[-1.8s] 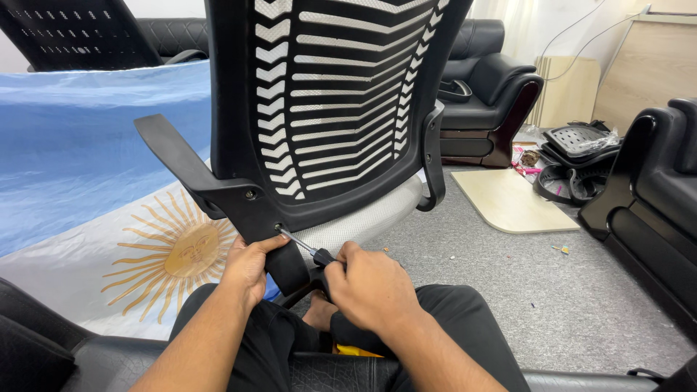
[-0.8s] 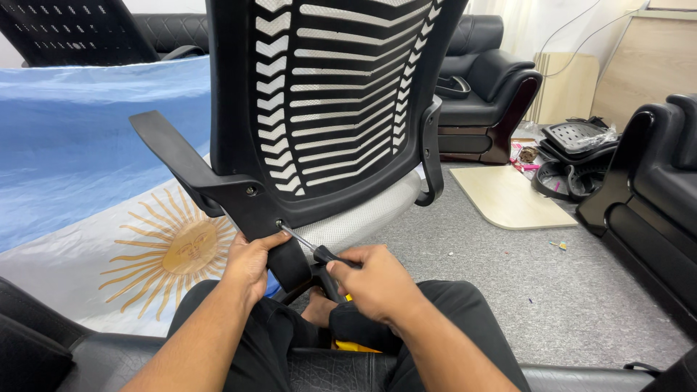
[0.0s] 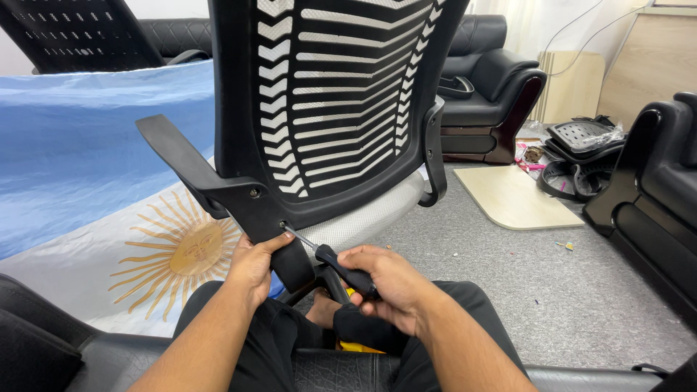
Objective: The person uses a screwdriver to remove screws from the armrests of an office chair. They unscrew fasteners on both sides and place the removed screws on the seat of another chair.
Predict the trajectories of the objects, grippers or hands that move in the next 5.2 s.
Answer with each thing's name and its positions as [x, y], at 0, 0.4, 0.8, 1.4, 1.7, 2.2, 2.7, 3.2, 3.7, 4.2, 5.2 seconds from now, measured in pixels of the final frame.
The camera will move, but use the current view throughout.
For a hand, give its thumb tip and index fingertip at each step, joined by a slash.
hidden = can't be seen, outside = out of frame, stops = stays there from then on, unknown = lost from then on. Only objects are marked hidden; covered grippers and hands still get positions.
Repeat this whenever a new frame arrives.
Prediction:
black-handled screwdriver: [330, 258] [329, 264] [328, 254] [329, 255] [324, 258] [324, 253] [324, 261] [327, 255] [325, 262] [328, 272] [336, 274]
left hand: [292, 236]/[278, 225] [289, 236]/[277, 225] [290, 238]/[277, 227] [290, 237]/[276, 226] [289, 237]/[275, 223] [289, 236]/[275, 224] [289, 234]/[275, 224] [288, 236]/[272, 226] [274, 247]/[256, 239] [168, 273]/[159, 270] [108, 234]/[105, 246]
right hand: [347, 256]/[337, 268] [346, 260]/[332, 283] [340, 269]/[347, 267] [338, 246]/[336, 271] [332, 258]/[326, 282] [340, 253]/[344, 257] [339, 259]/[325, 283] [339, 281]/[337, 269] [339, 261]/[327, 273] [344, 263]/[324, 286] [347, 262]/[330, 284]

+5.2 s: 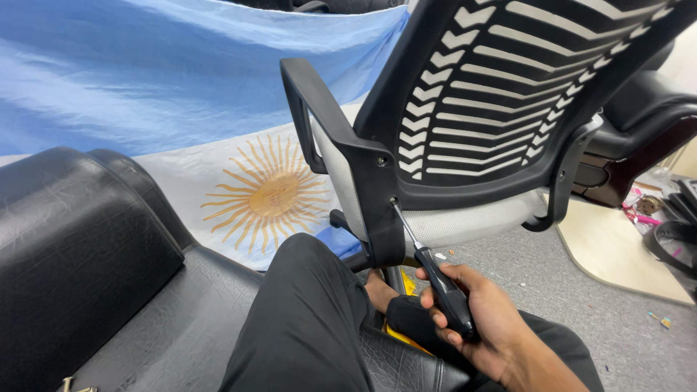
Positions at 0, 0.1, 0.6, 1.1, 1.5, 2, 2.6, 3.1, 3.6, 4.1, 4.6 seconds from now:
black-handled screwdriver: [431, 270] [431, 270] [427, 268] [427, 264] [427, 262] [426, 252] [439, 257] [444, 261] [443, 258] [450, 254] [445, 258]
small metal screw: [394, 200] [394, 200] [394, 200] [394, 200] [394, 204] [393, 205] [399, 208] [403, 211] [400, 210] [408, 209] [408, 210]
left hand: [242, 166]/[235, 176] [242, 153]/[235, 164] [214, 13]/[203, 25] [305, 166]/[287, 159] [375, 214]/[362, 195] [378, 217]/[367, 197] [386, 219]/[371, 198] stops
right hand: [447, 263]/[421, 278] [448, 264]/[419, 277] [445, 266]/[415, 274] [453, 269]/[419, 271] [445, 266]/[423, 271] [437, 274]/[432, 266] [459, 257]/[447, 279] [465, 263]/[446, 274] [456, 282]/[455, 266] [470, 257]/[454, 272] [473, 261]/[452, 282]

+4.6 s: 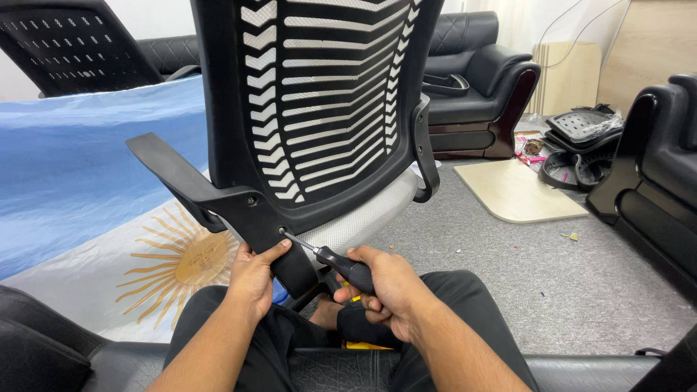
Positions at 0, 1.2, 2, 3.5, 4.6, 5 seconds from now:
right hand: [356, 254]/[343, 278] [362, 267]/[341, 276] [357, 261]/[339, 281] [343, 278]/[340, 250] [359, 247]/[354, 258] [350, 277]/[352, 267]

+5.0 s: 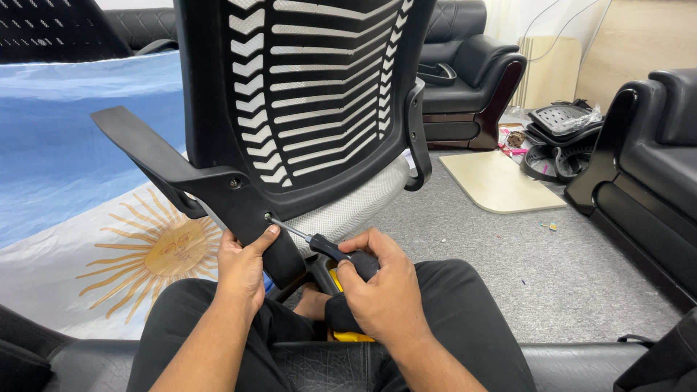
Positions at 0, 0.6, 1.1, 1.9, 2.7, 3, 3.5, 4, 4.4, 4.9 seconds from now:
black-handled screwdriver: [325, 247] [355, 235] [365, 233] [361, 234] [350, 240] [333, 253] [246, 304] [231, 308] [261, 306] [255, 304]
small metal screw: [268, 217] [284, 215] [294, 213] [292, 215] [283, 214] [279, 214] [233, 218] [243, 219] [255, 224] [236, 225]
left hand: [277, 229]/[257, 216] [294, 228]/[270, 218] [305, 225]/[278, 218] [302, 227]/[275, 220] [292, 203]/[309, 233] [298, 214]/[303, 237] [250, 224]/[255, 242] [230, 231]/[233, 246] [232, 230]/[245, 246] [235, 227]/[236, 236]
right hand: [345, 264]/[346, 254] [390, 229]/[398, 224] [416, 223]/[400, 236] [400, 233]/[419, 226] [405, 238]/[380, 242] [377, 257]/[349, 255] [241, 325]/[236, 308] [214, 331]/[214, 315] [253, 331]/[246, 325] [265, 312]/[251, 319]

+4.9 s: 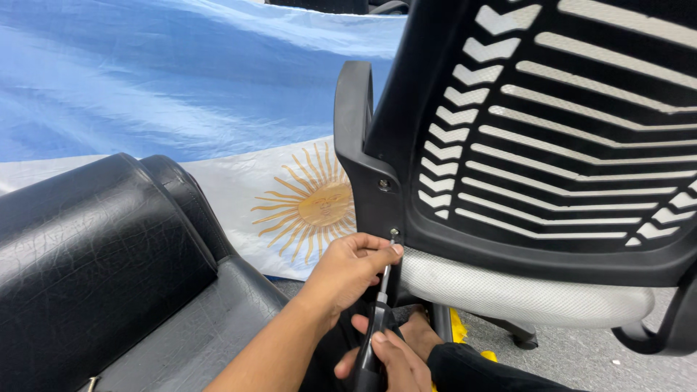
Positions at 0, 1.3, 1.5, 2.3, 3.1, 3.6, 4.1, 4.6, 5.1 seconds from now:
black-handled screwdriver: [378, 320] [357, 300] [355, 300] [350, 288] [348, 289] [353, 291] [363, 294] stops
small metal screw: [394, 233] [380, 220] [377, 217] [380, 215] [379, 217] [379, 221] stops
left hand: [401, 250]/[395, 254] [384, 244]/[375, 246] [381, 241]/[374, 244] [373, 198]/[369, 201] [374, 201]/[374, 207] [375, 206]/[375, 212] stops
right hand: [385, 337]/[368, 330] [353, 303]/[337, 302] [358, 309]/[336, 293] [359, 313]/[330, 283] [337, 305]/[327, 296] [324, 305]/[323, 319] [366, 311]/[328, 307] [351, 306]/[333, 315] [352, 298]/[343, 317]

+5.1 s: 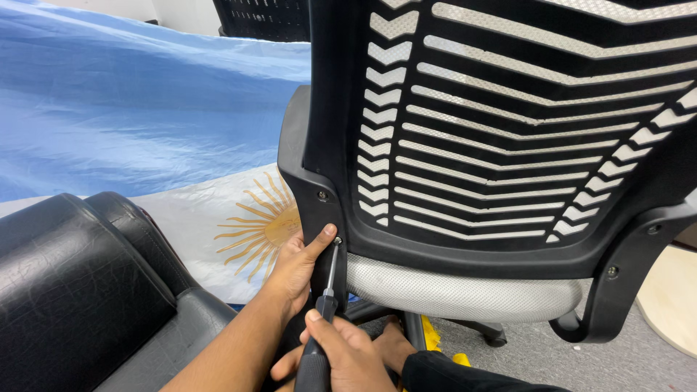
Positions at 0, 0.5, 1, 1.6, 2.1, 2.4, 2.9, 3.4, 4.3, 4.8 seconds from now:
black-handled screwdriver: [323, 313] [320, 315] [322, 313] [320, 313] [321, 313] [306, 313] [314, 312] [323, 315] stops
right hand: [315, 317]/[308, 337] [328, 336]/[298, 326] [314, 328]/[306, 331] [325, 340]/[296, 326] [305, 331]/[302, 327] [286, 324]/[273, 335] [310, 340]/[283, 338] [305, 339]/[298, 337] [319, 340]/[291, 330] [315, 329]/[303, 332]

